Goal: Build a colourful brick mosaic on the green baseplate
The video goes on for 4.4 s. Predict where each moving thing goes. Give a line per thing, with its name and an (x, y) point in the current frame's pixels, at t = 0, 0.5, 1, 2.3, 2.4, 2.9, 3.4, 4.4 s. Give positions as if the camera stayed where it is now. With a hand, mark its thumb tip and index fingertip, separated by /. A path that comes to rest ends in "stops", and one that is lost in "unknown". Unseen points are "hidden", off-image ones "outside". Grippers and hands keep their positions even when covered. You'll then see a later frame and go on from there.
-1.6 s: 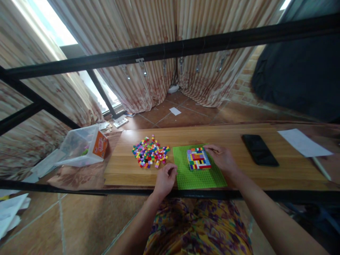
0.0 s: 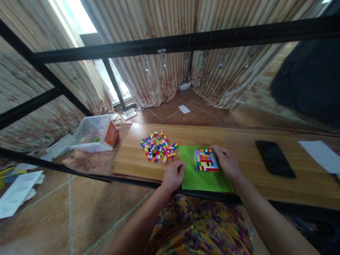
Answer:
left hand: (183, 167)/(187, 169) (184, 167)/(187, 169) (184, 167)/(187, 169) (173, 165)/(177, 166) (163, 164)/(166, 164) (166, 165)/(166, 161) (169, 160)/(168, 158) (183, 162)/(181, 165)
right hand: (214, 147)/(208, 149) (226, 154)/(223, 156) (223, 156)/(220, 157) stops

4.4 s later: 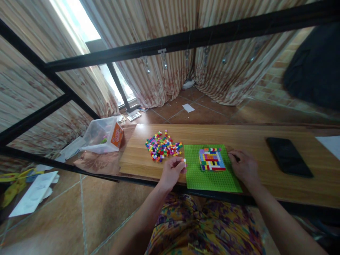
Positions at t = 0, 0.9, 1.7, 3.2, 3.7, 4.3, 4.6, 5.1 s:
small pink brick: (184, 160) hidden (204, 168) (181, 163) (181, 162) (193, 170) (197, 171) (206, 166)
small yellow brick: hidden (205, 172) (208, 167) (205, 152) (206, 151) hidden hidden hidden
left hand: (187, 162)/(185, 164) (207, 176)/(206, 162) (208, 170)/(208, 177) (182, 163)/(183, 168) (182, 163)/(182, 168) (197, 169)/(197, 174) stops
right hand: (230, 155)/(228, 156) (206, 169)/(203, 168) (209, 167)/(205, 170) (206, 151)/(205, 148) (205, 151)/(205, 148) (196, 175)/(193, 170) (198, 175)/(195, 172) (207, 167)/(206, 167)

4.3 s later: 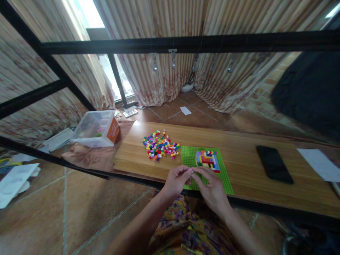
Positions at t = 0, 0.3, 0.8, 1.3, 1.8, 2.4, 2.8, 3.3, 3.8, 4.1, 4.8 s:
small pink brick: (190, 170) (194, 171) (203, 168) (208, 156) (205, 156) (206, 154) (207, 154) (207, 154) hidden hidden hidden
small pink brick: hidden hidden (192, 171) (183, 167) stops
left hand: (194, 170)/(193, 175) (197, 172)/(197, 177) (196, 171)/(195, 175) (185, 169)/(185, 176) stops
right hand: (194, 175)/(190, 171) (195, 175)/(192, 172) (204, 168)/(203, 168) (209, 155)/(209, 156) (207, 156)/(206, 156) (207, 154)/(206, 153) (208, 153)/(208, 152) stops

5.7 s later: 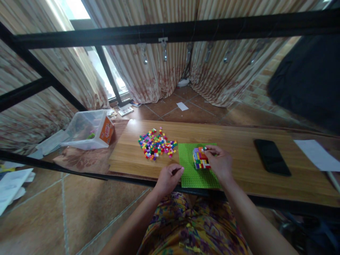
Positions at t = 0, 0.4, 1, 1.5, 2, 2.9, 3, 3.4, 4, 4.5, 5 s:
small pink brick: (183, 168) (181, 166) (200, 171) (203, 166) (221, 164) (222, 160) (222, 160) (216, 151) (203, 149) (203, 149) hidden
left hand: (183, 169)/(184, 176) (183, 168)/(183, 173) (203, 174)/(205, 177) (205, 169)/(208, 172) (202, 153)/(204, 143) (201, 152)/(205, 149) (201, 152)/(205, 149) (201, 153)/(205, 149) (202, 153)/(205, 147) (201, 155)/(205, 148) (202, 147)/(205, 151)
right hand: (206, 151)/(204, 148) (209, 154)/(208, 150) (202, 175)/(199, 172) (206, 168)/(201, 167) (224, 164)/(220, 165) (225, 161)/(221, 162) (225, 161)/(221, 162) (219, 151)/(215, 152) (206, 149)/(203, 150) (205, 150)/(204, 152) (210, 149)/(207, 147)

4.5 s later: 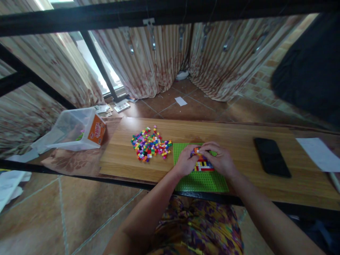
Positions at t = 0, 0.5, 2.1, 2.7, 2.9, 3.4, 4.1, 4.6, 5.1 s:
left hand: (197, 157)/(201, 149) (198, 148)/(201, 152) (154, 163)/(157, 159) (167, 170)/(164, 157) (163, 169)/(165, 161) (162, 163)/(165, 161) (194, 166)/(196, 164) (198, 153)/(200, 146) (198, 154)/(200, 145)
right hand: (201, 152)/(200, 154) (207, 151)/(204, 148) unknown

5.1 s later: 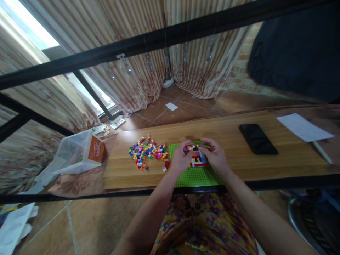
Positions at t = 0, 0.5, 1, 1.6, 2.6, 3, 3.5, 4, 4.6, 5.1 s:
small yellow brick: hidden hidden hidden hidden (175, 170) (182, 171) (189, 172) (171, 165) stops
small pale yellow brick: hidden hidden hidden hidden hidden hidden (191, 173) (201, 151) (194, 148) (193, 148)
left hand: (191, 152)/(191, 142) (192, 151)/(194, 145) (192, 152)/(195, 147) (179, 160)/(179, 146) (177, 173)/(174, 167) (183, 173)/(179, 172) (192, 174)/(190, 174) (173, 166)/(172, 167) stops

